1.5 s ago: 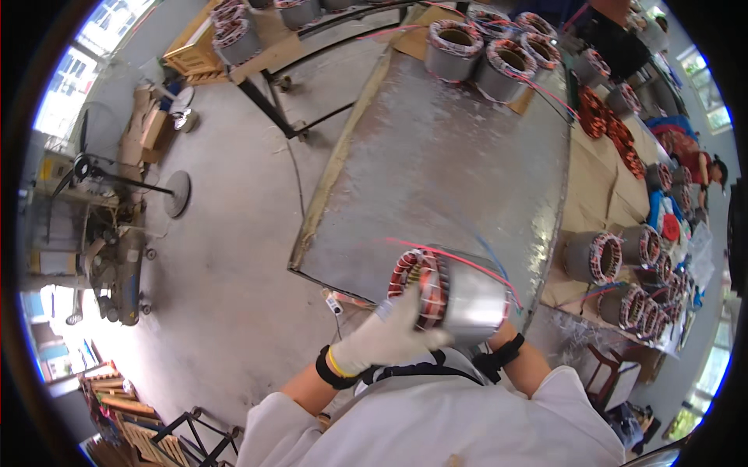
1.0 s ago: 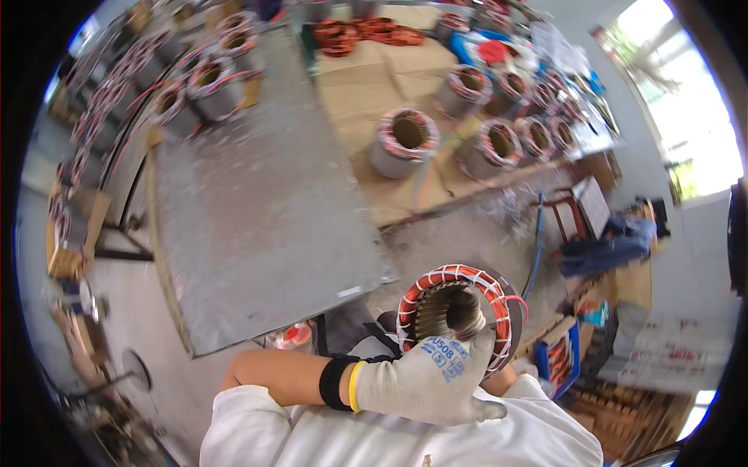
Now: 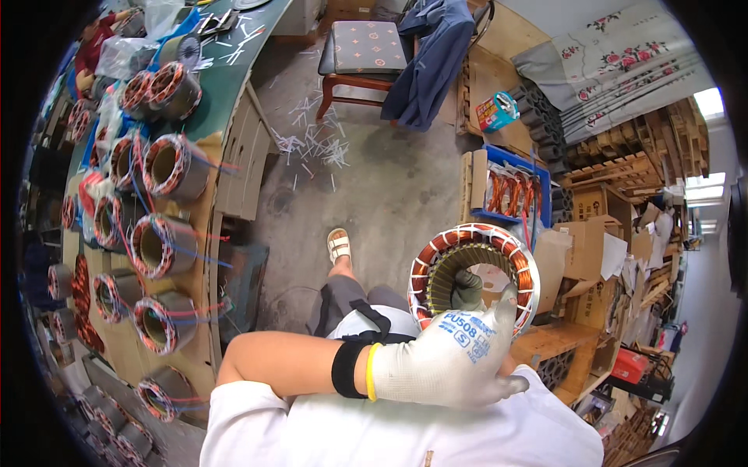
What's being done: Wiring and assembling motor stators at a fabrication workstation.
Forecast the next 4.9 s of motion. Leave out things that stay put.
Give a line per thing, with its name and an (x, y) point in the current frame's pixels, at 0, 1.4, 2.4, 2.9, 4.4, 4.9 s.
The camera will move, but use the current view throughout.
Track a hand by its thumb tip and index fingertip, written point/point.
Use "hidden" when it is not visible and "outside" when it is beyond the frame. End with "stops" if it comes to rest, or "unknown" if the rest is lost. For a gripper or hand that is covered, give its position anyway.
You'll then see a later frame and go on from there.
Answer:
wound motor stator with red and blue leads: (473, 284) outside (265, 8) outside stops
left hand: (516, 385)/(497, 304) outside outside/(224, 7) (259, 26)/(247, 36) (459, 115)/(456, 117) (521, 170)/(517, 167)
right hand: (487, 276)/(460, 283) outside outside outside (479, 217)/(479, 226) (573, 307)/(573, 309)

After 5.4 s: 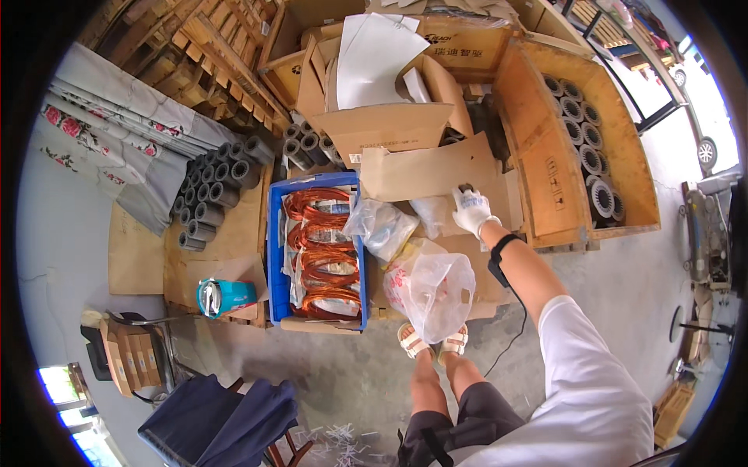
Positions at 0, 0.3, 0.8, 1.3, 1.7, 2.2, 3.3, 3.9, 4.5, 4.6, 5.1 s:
long cardboard sheet with a small hole: (427, 170) (411, 172) (406, 173) (560, 169) (702, 380) hidden outside outside hidden hidden hidden
left hand: outside (374, 445)/(374, 441) (380, 430)/(380, 427) (350, 397)/(343, 387) (550, 321)/(550, 319) (591, 460)/outside (636, 444)/(644, 440) (622, 457)/(628, 457) outside outside unknown
right hand: (456, 213)/(455, 194) (413, 167)/(405, 147) (413, 174)/(413, 170) (647, 203)/(641, 212) unknown

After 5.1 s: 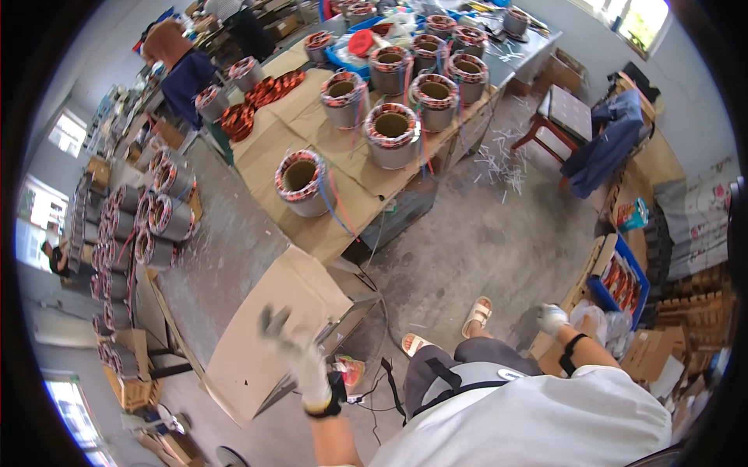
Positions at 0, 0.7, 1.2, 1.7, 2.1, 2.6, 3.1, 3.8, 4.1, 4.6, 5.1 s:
short torn creased cardboard piece: hidden (585, 382) (585, 382) (585, 382) (585, 382) (590, 382) (625, 361) (633, 325) (649, 301) (653, 274) (651, 281)
long corrugated cardboard sheet with white label: (553, 363) (553, 363) (553, 363) (553, 363) (553, 363) (553, 363) (553, 363) (553, 363) (553, 363) (569, 352) (574, 362)
left hand: (307, 328)/(291, 312) (623, 215)/(628, 199) (659, 208)/(670, 209) (645, 249)/(651, 253) (573, 241)/(570, 236) (580, 247)/(577, 247) (630, 315)/(627, 318) (655, 289)/(651, 286) (656, 269)/(662, 275) (656, 257)/(662, 252) (651, 267)/(655, 256)
right hand: (537, 320)/(538, 312) (567, 335)/(565, 334) (561, 350)/(556, 355) (568, 361)/(560, 364) (569, 369)/(568, 368) (571, 390)/(570, 388) (596, 380)/(593, 379) (566, 336)/(559, 333) (522, 352)/(520, 352) (542, 353)/(537, 354) (552, 367)/(549, 368)

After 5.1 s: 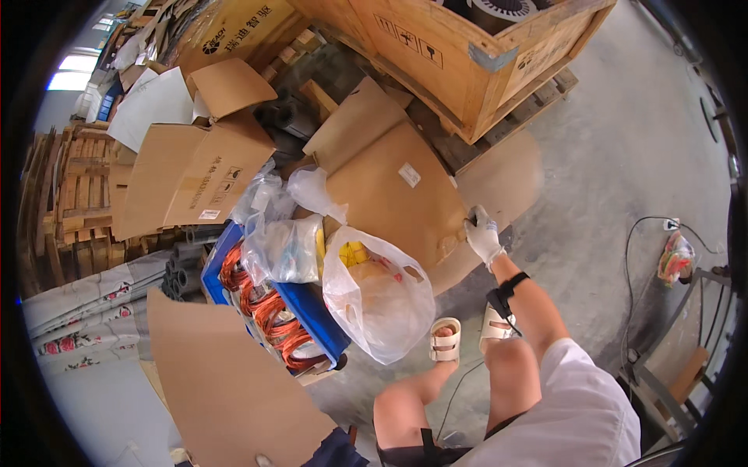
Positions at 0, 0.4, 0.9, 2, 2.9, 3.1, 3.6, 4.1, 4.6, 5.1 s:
short torn creased cardboard piece: (228, 383) (225, 366) (217, 289) hidden hidden hidden hidden hidden hidden hidden
long corrugated cardboard sheet with white label: (395, 204) (522, 273) hidden hidden hidden hidden hidden hidden hidden hidden
left hand: (261, 459)/(249, 459) (230, 430)/(222, 412) (169, 307)/(128, 270) outside unknown
right hand: (465, 225)/(469, 222) (647, 318)/(653, 307) unknown

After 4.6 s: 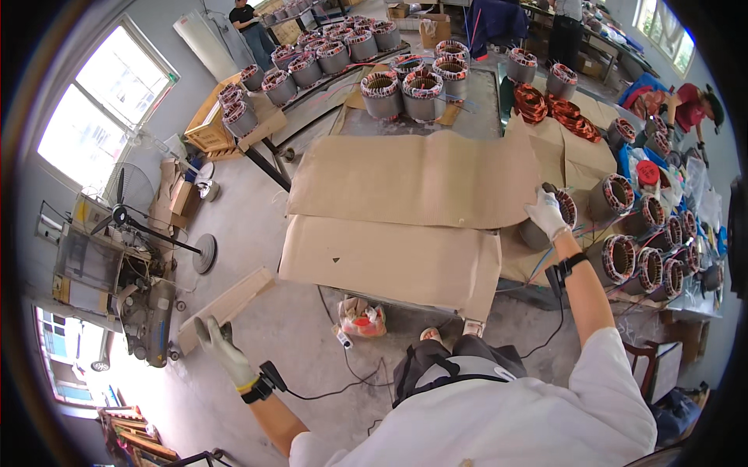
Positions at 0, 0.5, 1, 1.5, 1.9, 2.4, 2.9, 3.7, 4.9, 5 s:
short torn creased cardboard piece: (224, 308) (260, 314) (311, 266) (396, 231) (482, 206) (466, 165) (475, 143) (681, 233) outside outside
long corrugated cardboard sheet with white label: (411, 179) (419, 178) (419, 182) (447, 181) stops
left hand: (208, 322)/(197, 316) (226, 349)/(207, 335) (256, 330)/(239, 301) (281, 317)/(305, 286) (370, 361)/(403, 345) (360, 313)/(374, 300) (441, 248)/(429, 226) (483, 261)/(477, 233) (496, 365)/(497, 356) (487, 362)/(488, 352)
right hand: (526, 206)/(534, 193) (460, 228)/(455, 200) (440, 237)/(439, 225) (416, 259)/(407, 272) (485, 193)/(441, 217) (513, 194)/(502, 196) (509, 188)/(504, 193) (662, 315)/(658, 305) outside (530, 463)/(526, 459)

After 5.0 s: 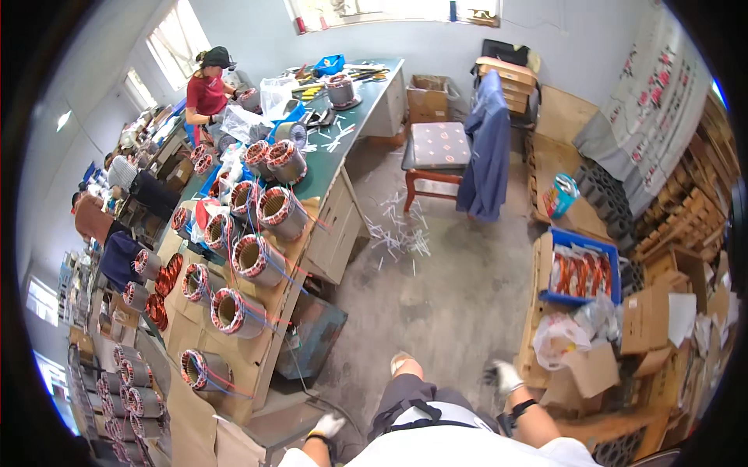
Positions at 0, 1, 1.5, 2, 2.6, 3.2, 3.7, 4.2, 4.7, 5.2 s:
clear plastic bag of dark pieces: (243, 124) (243, 124) (243, 124) (248, 131) (258, 141) (254, 141) (250, 132) stops
small dark sleeve pieces: hidden hidden hidden hidden hidden hidden (245, 130) (280, 85) (342, 66) (355, 102)
left hand: (345, 426)/(341, 419) (324, 173)/(324, 174) (341, 166)/(342, 173) (330, 167)/(339, 172) (331, 167)/(341, 171) (327, 163)/(338, 168) (328, 164)/(338, 169) (326, 167)/(335, 173) (324, 174)/(333, 181) (327, 88)/(327, 100)
right hand: (495, 361)/(489, 365) (408, 82)/(405, 84) (277, 26)/(271, 31) (230, 128)/(226, 129) (259, 149)/(255, 151) (256, 149)/(253, 151) (244, 131)/(242, 133) (279, 82)/(279, 84) (340, 65)/(339, 65) (358, 102)/(353, 103)

